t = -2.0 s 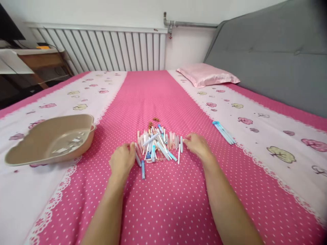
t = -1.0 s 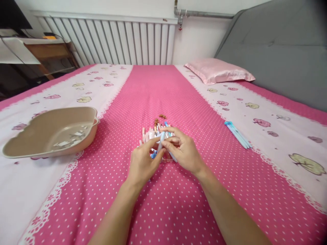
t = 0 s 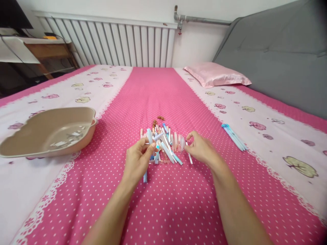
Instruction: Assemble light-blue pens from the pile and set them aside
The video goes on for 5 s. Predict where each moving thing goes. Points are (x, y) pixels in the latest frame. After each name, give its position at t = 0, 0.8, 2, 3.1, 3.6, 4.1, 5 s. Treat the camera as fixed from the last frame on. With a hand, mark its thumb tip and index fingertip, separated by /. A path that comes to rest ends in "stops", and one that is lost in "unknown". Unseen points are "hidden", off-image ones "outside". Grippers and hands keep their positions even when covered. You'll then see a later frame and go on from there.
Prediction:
pale translucent pen lower barrel: (150, 136) (158, 143) (162, 146) (139, 138) (137, 138) stops
white pen refill: (190, 156) (193, 122) (177, 127) (134, 130) (132, 129) stops
darker blue pen barrel: (145, 176) (145, 176) (145, 176) (145, 176) (145, 176) (144, 168) (159, 172)
left hand: (157, 143)/(156, 145) (158, 149)/(160, 147) (162, 151)/(164, 147) (146, 139)/(140, 133) (142, 139)/(138, 132) stops
right hand: (187, 147)/(187, 142) (186, 126)/(181, 125) (175, 133)/(187, 108) (186, 139)/(182, 136) (175, 145)/(168, 142) (144, 182)/(147, 184) (156, 164)/(152, 162)

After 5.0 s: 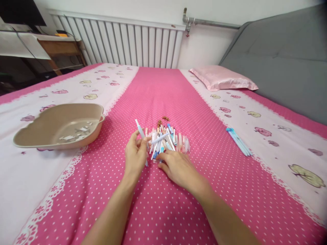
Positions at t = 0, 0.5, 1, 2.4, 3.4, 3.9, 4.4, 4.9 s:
pale translucent pen lower barrel: (142, 134) (142, 134) (157, 137) (171, 146) (170, 146) (170, 147) (170, 147) (172, 149)
white pen refill: (138, 126) (139, 125) (158, 128) hidden hidden hidden hidden hidden
light-blue pen upper barrel: (162, 148) (172, 138) (182, 129) (182, 127) (177, 129) stops
darker blue pen barrel: (162, 173) (173, 181) stops
left hand: (149, 137)/(144, 130) (149, 137)/(145, 130) (162, 143)/(161, 134) (174, 154)/(177, 146) (173, 152)/(176, 142) (172, 153)/(175, 142) (174, 154)/(175, 143) (176, 157)/(181, 148)
right hand: (161, 162)/(157, 161) (162, 161)/(160, 162) (177, 134)/(180, 123) (180, 134)/(184, 114) (175, 137)/(179, 116) (175, 137)/(178, 117) (173, 138)/(180, 118) (174, 138)/(174, 126)

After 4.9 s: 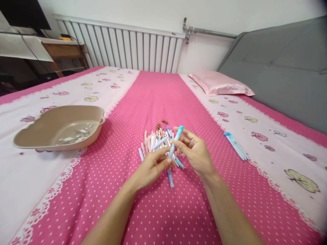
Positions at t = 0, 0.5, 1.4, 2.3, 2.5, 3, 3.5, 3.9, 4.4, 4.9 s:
pale translucent pen lower barrel: (171, 152) (169, 165) (169, 165) (169, 166) (169, 166) (171, 167) (169, 169) (170, 165) (169, 163) (164, 154)
light-blue pen upper barrel: (178, 135) (177, 138) (175, 138) (176, 139) (176, 139) (177, 141) (175, 139) (174, 138) (174, 139) (172, 141)
left hand: (175, 160)/(179, 151) (173, 163)/(183, 155) (173, 162)/(183, 154) (174, 163)/(183, 157) (172, 162)/(183, 156) (177, 166)/(183, 159) (172, 164)/(183, 160) (176, 162)/(182, 156) (178, 162)/(179, 160) (167, 154)/(170, 149)
right hand: (173, 141)/(173, 130) (176, 143)/(172, 128) (177, 140)/(172, 128) (177, 139)/(171, 130) (176, 143)/(171, 129) (173, 148)/(171, 134) (174, 146)/(168, 134) (172, 146)/(174, 131) (171, 145)/(175, 130) (169, 148)/(172, 129)

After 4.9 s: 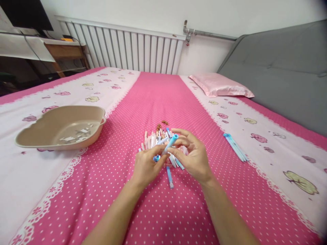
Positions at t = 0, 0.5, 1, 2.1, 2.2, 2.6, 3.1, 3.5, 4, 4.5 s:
pale translucent pen lower barrel: (163, 154) (163, 151) (139, 141) (146, 142) (150, 144) (157, 151) (160, 150) stops
light-blue pen upper barrel: (172, 142) (167, 136) (132, 126) (145, 128) (152, 130) (168, 141) (171, 142) (169, 141) (170, 141) (171, 140)
turquoise pen clip cap: hidden hidden hidden (163, 150) (168, 142) (184, 133) (181, 135) (176, 135) (177, 133) (179, 133)
left hand: (167, 154)/(169, 150) (168, 152)/(163, 153) (144, 140)/(145, 139) (149, 146)/(152, 144) (152, 148)/(156, 147) (158, 155)/(159, 159) (158, 155)/(161, 158) (159, 155)/(160, 159) (161, 154)/(163, 156) (163, 153)/(165, 153)
right hand: (169, 148)/(172, 130) (170, 145)/(171, 128) (166, 157)/(158, 153) (161, 152)/(158, 149) (167, 144)/(165, 139) (184, 135)/(186, 130) (180, 138)/(183, 133) (177, 140)/(177, 130) (179, 139)/(179, 127) (181, 138)/(181, 127)

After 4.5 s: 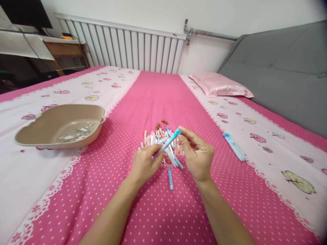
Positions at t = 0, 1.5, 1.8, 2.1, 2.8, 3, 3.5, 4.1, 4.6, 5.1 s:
light-blue pen upper barrel: (171, 140) (147, 130) (140, 139) (140, 139) (139, 138) (142, 136) (141, 136) (142, 136) (141, 137) (141, 134)
turquoise pen clip cap: (178, 132) (140, 118) (130, 129) (130, 130) (130, 129) (132, 126) (131, 127) (129, 128) (130, 128) (131, 126)
left hand: (162, 153)/(164, 152) (145, 134)/(143, 127) (127, 128)/(127, 120) (130, 128)/(130, 124) (131, 129)/(130, 124) (132, 129)/(132, 123) (148, 136)/(147, 134) (144, 134)/(143, 129) (131, 130)/(132, 128) (148, 137)/(148, 134)
right hand: (181, 137)/(181, 126) (158, 154)/(157, 151) (157, 159)/(155, 157) (156, 160)/(155, 156) (156, 159)/(155, 156) (158, 157)/(157, 154) (157, 157)/(155, 153) (161, 152)/(161, 151) stops

